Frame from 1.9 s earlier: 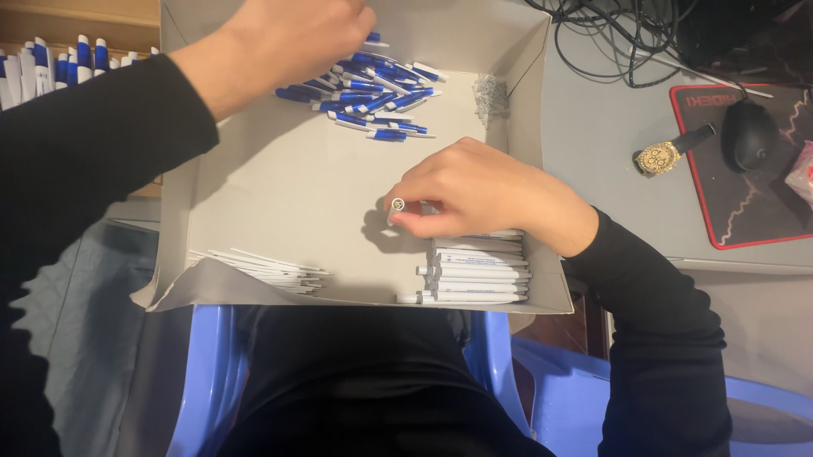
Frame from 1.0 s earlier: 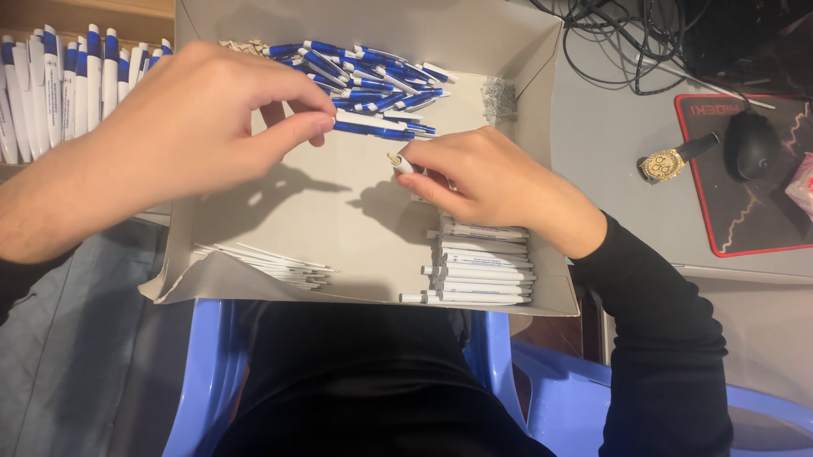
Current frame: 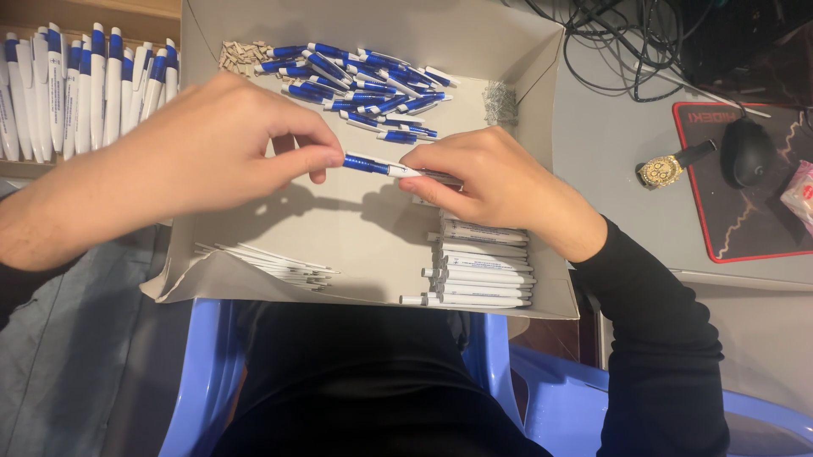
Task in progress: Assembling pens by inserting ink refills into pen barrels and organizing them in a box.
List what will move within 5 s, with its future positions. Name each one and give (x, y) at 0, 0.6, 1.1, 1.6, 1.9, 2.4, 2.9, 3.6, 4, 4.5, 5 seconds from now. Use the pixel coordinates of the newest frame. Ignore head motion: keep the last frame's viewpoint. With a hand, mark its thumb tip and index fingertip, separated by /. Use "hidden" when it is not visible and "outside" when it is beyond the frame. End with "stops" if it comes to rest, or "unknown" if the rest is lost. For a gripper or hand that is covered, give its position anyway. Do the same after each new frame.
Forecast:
white pen barrel: (429, 176) (433, 181) (439, 171) (411, 195) (417, 198) (419, 195) (418, 185) (416, 193) stops
blue pen top with white clip: (366, 164) (375, 181) (383, 167) (342, 189) (350, 192) (362, 189) (345, 184) (338, 194) stops
left hand: (335, 155)/(327, 180) (370, 199)/(370, 196) (395, 167)/(367, 197) (332, 193)/(344, 209) (342, 199)/(356, 204) (349, 187)/(352, 211) (354, 193)/(365, 195) (359, 213)/(367, 187) (361, 215)/(369, 187) (362, 211)/(365, 196) (360, 203)/(367, 203)
right hand: (408, 182)/(416, 186) (406, 188)/(415, 191) (421, 177)/(419, 164) (479, 198)/(471, 192) (476, 190)/(471, 174) (484, 193)/(461, 184) (472, 188)/(451, 187) (468, 192)/(450, 200) (470, 193)/(453, 206) (471, 195)/(450, 202) (466, 203)/(453, 194)

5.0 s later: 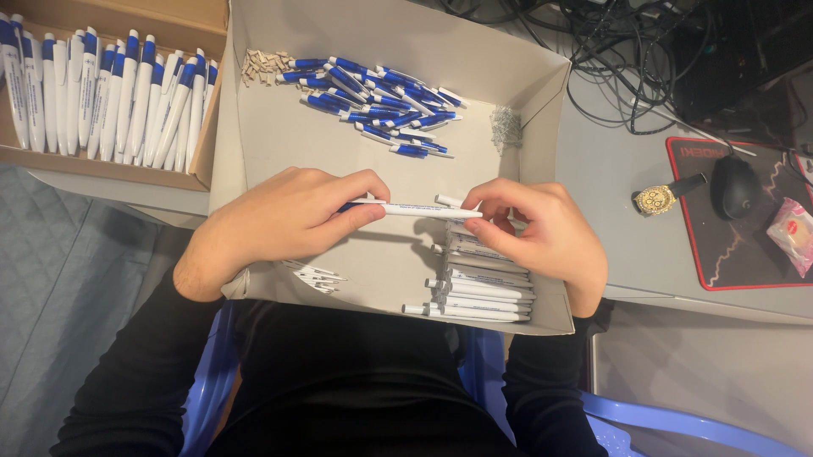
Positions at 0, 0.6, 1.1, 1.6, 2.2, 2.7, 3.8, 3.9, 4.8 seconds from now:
right hand: (475, 220)/(463, 210) (476, 221)/(467, 213) (475, 222)/(465, 221) (477, 217)/(467, 226) (475, 213)/(463, 229) (473, 222)/(460, 218) (475, 220)/(461, 217) (476, 219)/(459, 218) (473, 218)/(458, 230)

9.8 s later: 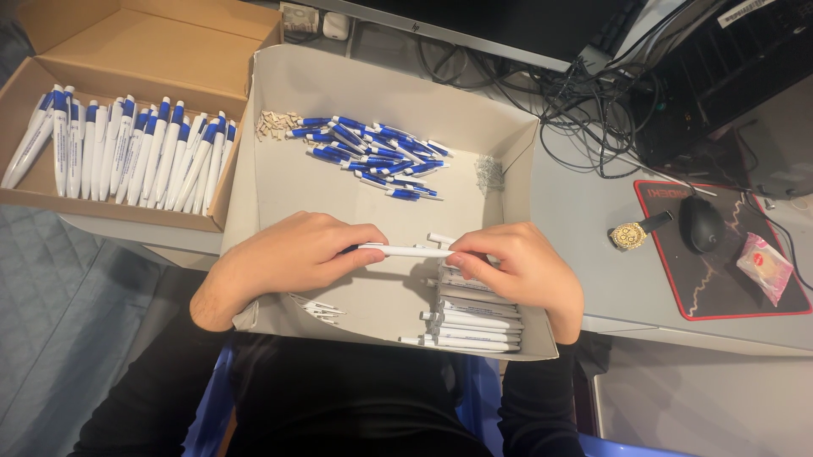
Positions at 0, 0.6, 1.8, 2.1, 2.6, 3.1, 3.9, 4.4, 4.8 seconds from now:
white pen barrel: (418, 251) (414, 257) (417, 254) (420, 257) (425, 240) (419, 253) (362, 202) (116, 109) (74, 136)
blue pen top with white clip: (356, 248) hidden (353, 251) (356, 244) (360, 232) (363, 249) (271, 154) (80, 50) (59, 52)
left hand: (375, 254)/(382, 257) (375, 248)/(384, 259) (376, 259)/(392, 255) (380, 255)/(391, 264) (373, 245)/(396, 231) (378, 262)/(394, 256) (299, 170)/(292, 151) (87, 36)/(94, 42) (88, 56)/(69, 60)

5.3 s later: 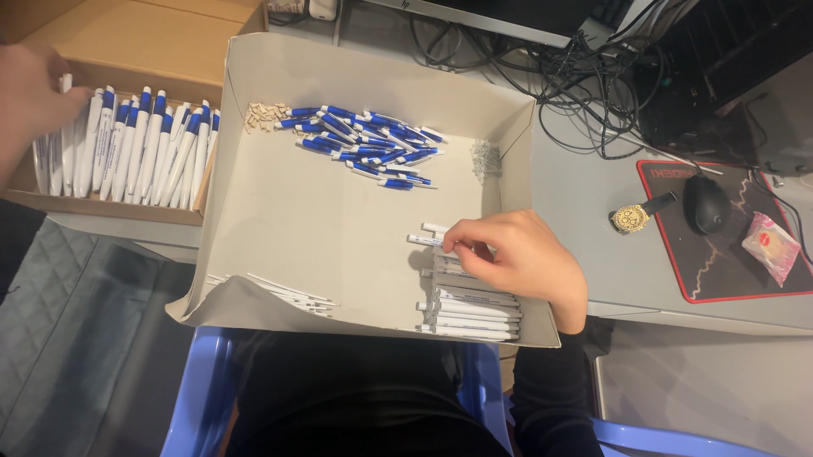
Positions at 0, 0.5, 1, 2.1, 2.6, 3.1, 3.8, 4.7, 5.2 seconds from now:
white pen barrel: (69, 152) (96, 151) stops
blue pen top with white clip: (66, 85) (79, 90) (104, 99) stops
thin white ink refill: hidden hidden hidden (326, 288) (436, 135) (482, 159) (475, 151) (434, 217) (426, 214)
small metal spring: hidden hidden hidden hidden hidden hidden hidden (457, 227) (438, 218)
left hand: (93, 88)/(66, 73) (101, 58)/(105, 57) (285, 167)/(295, 168) (305, 286)/(303, 286) (430, 167)/(424, 161) (455, 139)/(453, 155) (448, 137)/(451, 134) (426, 226)/(429, 221) (407, 210)/(399, 222)

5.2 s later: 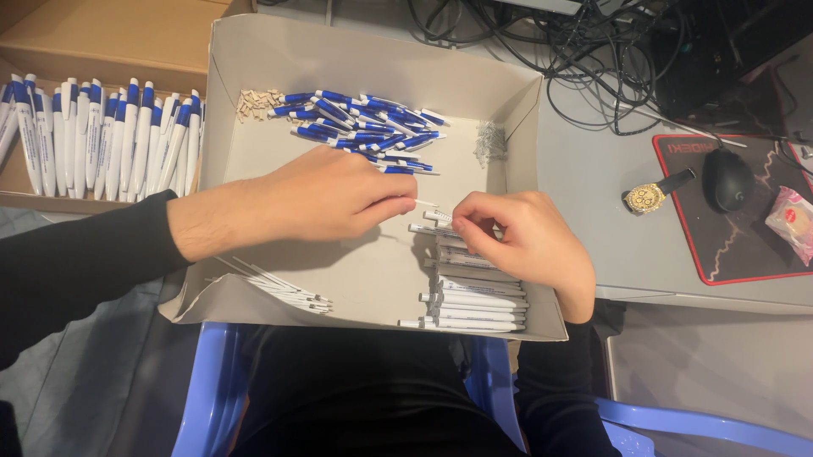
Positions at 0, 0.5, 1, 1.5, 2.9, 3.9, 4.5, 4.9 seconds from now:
thin white ink refill: (423, 203) (419, 210) (415, 209) (424, 215) (430, 189) (413, 158) hidden hidden
white pen barrel: (446, 217) (447, 219) (446, 218) (445, 219) (442, 218) (452, 182) (435, 208) (438, 208)
left hand: (402, 200)/(395, 212) (405, 207)/(392, 221) (397, 203)/(385, 219) (408, 214)/(400, 227) (416, 201)/(423, 190) (406, 171)/(410, 158) (411, 183)/(393, 158) (358, 174)/(362, 174)
right hand: (465, 221)/(459, 234) (464, 223)/(458, 235) (463, 222)/(458, 234) (461, 225)/(458, 238) (462, 219)/(446, 197) (464, 217)/(452, 183) (454, 224)/(456, 221) (455, 223)/(456, 227)

